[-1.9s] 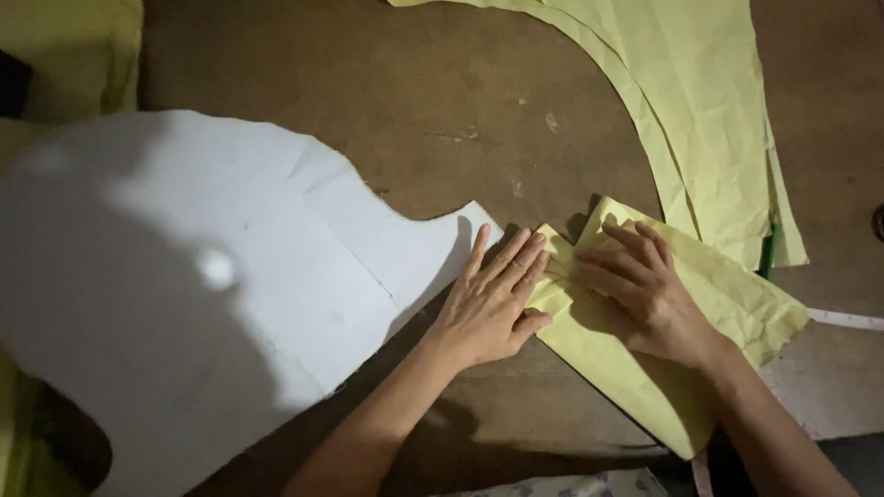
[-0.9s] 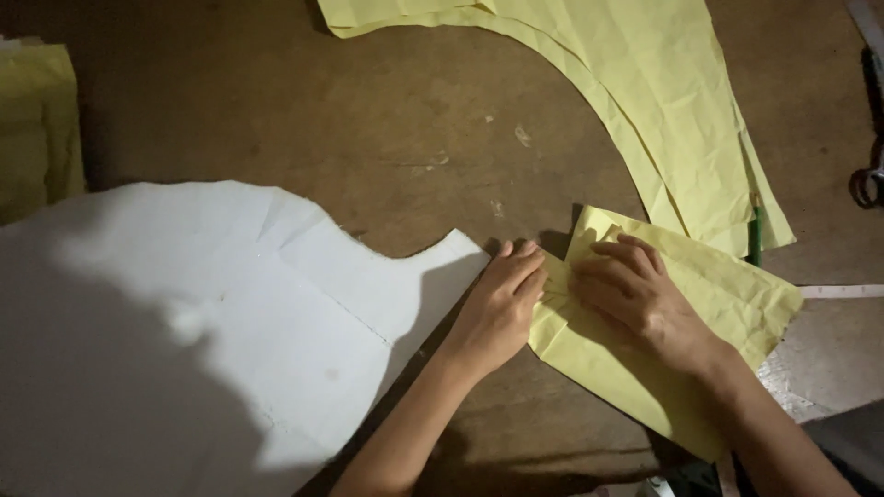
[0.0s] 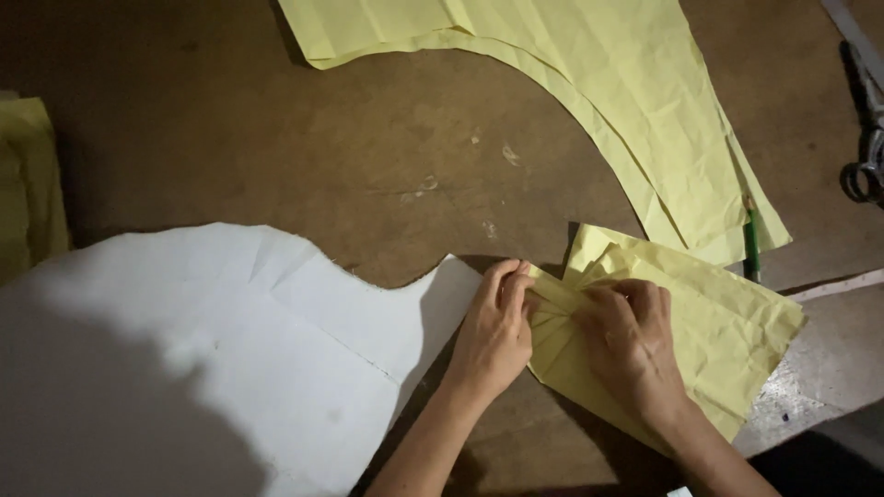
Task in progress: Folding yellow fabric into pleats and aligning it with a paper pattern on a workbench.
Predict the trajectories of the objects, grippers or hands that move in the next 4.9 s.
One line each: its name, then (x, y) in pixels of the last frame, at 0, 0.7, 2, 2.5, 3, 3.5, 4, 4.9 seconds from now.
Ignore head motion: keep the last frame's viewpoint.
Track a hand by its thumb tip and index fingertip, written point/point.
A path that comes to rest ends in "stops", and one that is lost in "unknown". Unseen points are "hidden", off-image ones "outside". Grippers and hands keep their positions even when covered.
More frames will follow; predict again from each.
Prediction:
left hand: (519, 305)/(531, 278) (514, 311)/(531, 274) (527, 300)/(545, 276) (538, 291)/(541, 289) (540, 295)/(538, 293) (517, 297)/(528, 271) (508, 315)/(526, 270) (508, 304)/(532, 292)
right hand: (587, 313)/(589, 293) (586, 312)/(580, 291) (577, 298)/(576, 295) (582, 297)/(575, 302) (568, 301)/(562, 305) (565, 298)/(534, 288) (578, 310)/(565, 315) (575, 310)/(563, 300)

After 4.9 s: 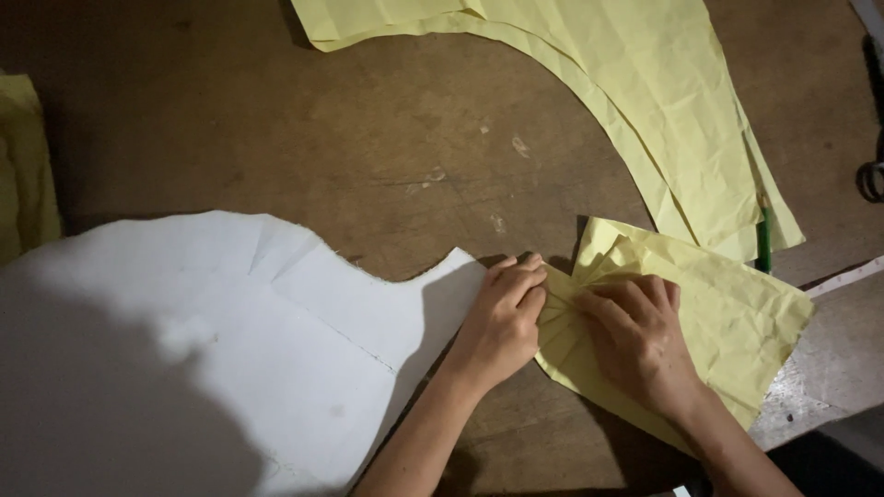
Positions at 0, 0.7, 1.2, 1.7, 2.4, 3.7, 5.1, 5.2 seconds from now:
left hand: (518, 300)/(543, 288) (524, 309)/(550, 289) (524, 312)/(545, 298) (537, 297)/(561, 292) (548, 313)/(561, 308) (540, 321)/(563, 295) (559, 315)/(558, 306) (558, 314)/(559, 305)
right hand: (587, 308)/(576, 298) (585, 308)/(579, 307) (588, 306)/(577, 308) (603, 309)/(579, 309) (607, 306)/(579, 302) (617, 305)/(623, 283) (593, 317)/(603, 306) (590, 318)/(601, 307)

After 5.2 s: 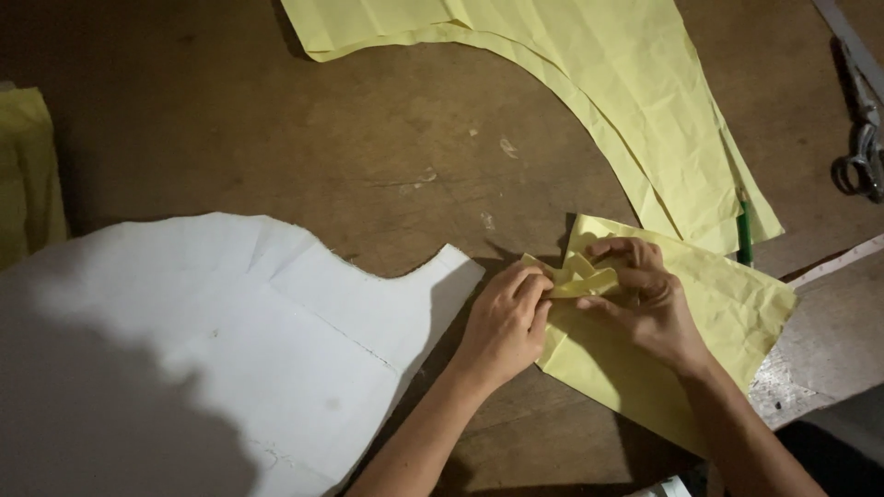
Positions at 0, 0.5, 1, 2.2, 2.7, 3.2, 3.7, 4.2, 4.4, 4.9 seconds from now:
small pleated yellow fabric piece: (659, 323) (657, 322) (657, 319) (653, 319) (651, 320) (650, 312) stops
left hand: (548, 303)/(548, 294) (541, 304)/(548, 290) (530, 302)/(548, 288) (529, 297)/(546, 289) (534, 296)/(543, 289) (528, 308)/(539, 284) (524, 309)/(537, 283) (528, 309)/(533, 294) (521, 309)/(529, 302) (510, 301)/(531, 292)
right hand: (578, 305)/(589, 294) (569, 298)/(583, 292) (564, 300)/(578, 293) (562, 297)/(575, 283) (584, 287)/(622, 253) (574, 276)/(563, 283) (571, 283)/(553, 279) (563, 282)/(562, 293) (563, 285)/(566, 300) (570, 286)/(559, 298)

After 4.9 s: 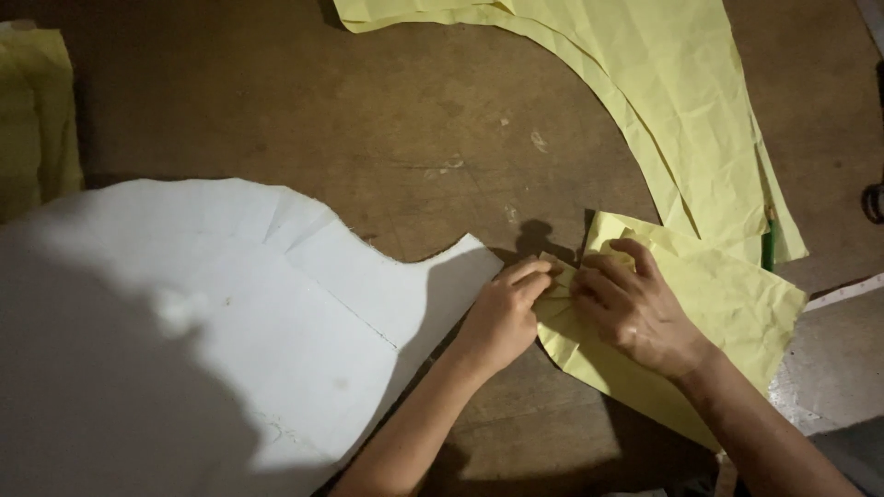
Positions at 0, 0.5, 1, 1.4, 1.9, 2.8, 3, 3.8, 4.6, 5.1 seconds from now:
small pleated yellow fabric piece: (667, 319) (667, 316) (665, 313) (664, 314) (672, 314) (674, 335) stops
left hand: (526, 299)/(549, 291) (556, 307)/(554, 313) (548, 313)/(563, 300) (549, 309)/(561, 304) (578, 320)/(568, 292) (572, 314)/(565, 283) (569, 317)/(567, 282) (572, 310)/(563, 308) stops
right hand: (590, 289)/(578, 300) (574, 298)/(573, 300) (585, 309)/(573, 286) (603, 305)/(587, 287) (640, 297)/(620, 246) (641, 283)/(635, 247) (640, 277)/(634, 254) (633, 258)/(624, 248) (624, 275)/(624, 267) (612, 279)/(611, 259)

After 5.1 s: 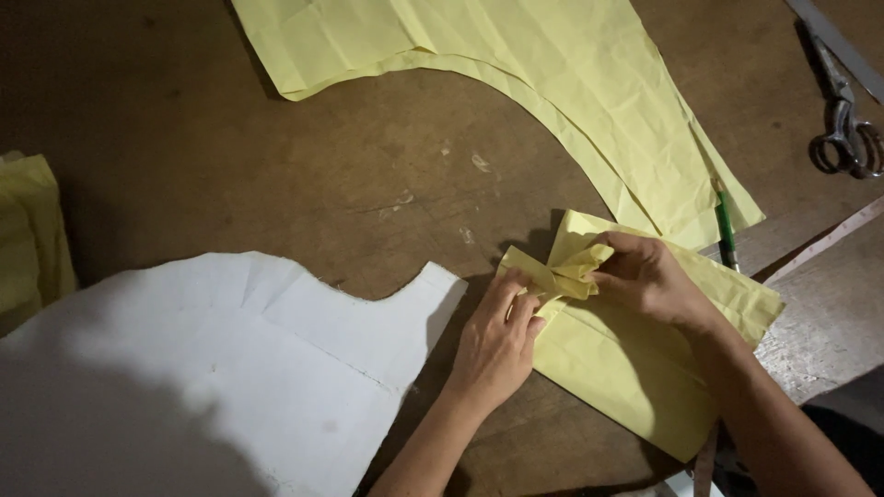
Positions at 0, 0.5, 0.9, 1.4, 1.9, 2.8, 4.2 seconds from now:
right hand: (569, 277)/(565, 257) (569, 278)/(570, 262) (571, 280)/(570, 266) (586, 273)/(575, 257) (583, 275)/(567, 256) (568, 265)/(560, 277) (564, 299)/(553, 255)

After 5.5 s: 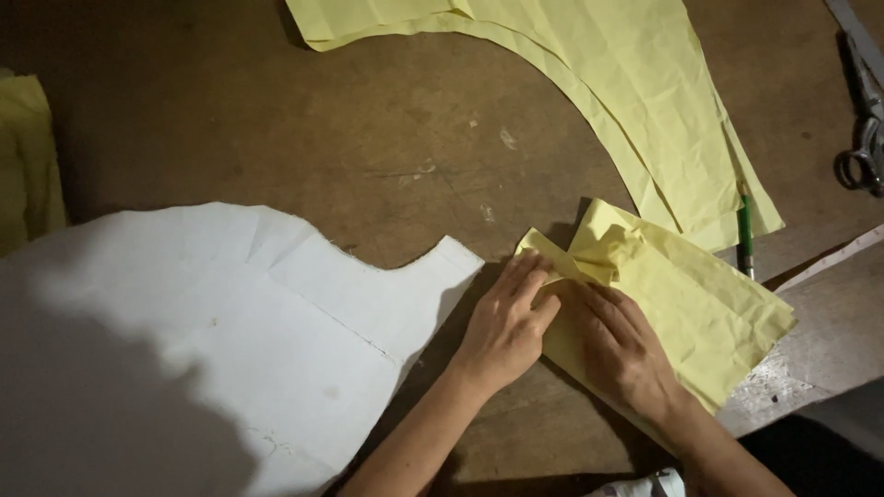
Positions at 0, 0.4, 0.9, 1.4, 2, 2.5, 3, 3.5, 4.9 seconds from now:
left hand: (537, 301)/(553, 296) (542, 300)/(557, 293) (552, 309)/(559, 286) (527, 310)/(557, 297) (549, 308)/(552, 300) (552, 309)/(549, 306) (557, 314)/(543, 303) (561, 315)/(540, 309) (565, 319)/(531, 295)
right hand: (576, 323)/(571, 298) (585, 339)/(572, 297) (580, 341)/(584, 303) (614, 309)/(623, 287) (583, 271)/(599, 279) (639, 275)/(629, 256) (619, 259)/(616, 237) (604, 270)/(606, 266) (596, 271)/(583, 268)

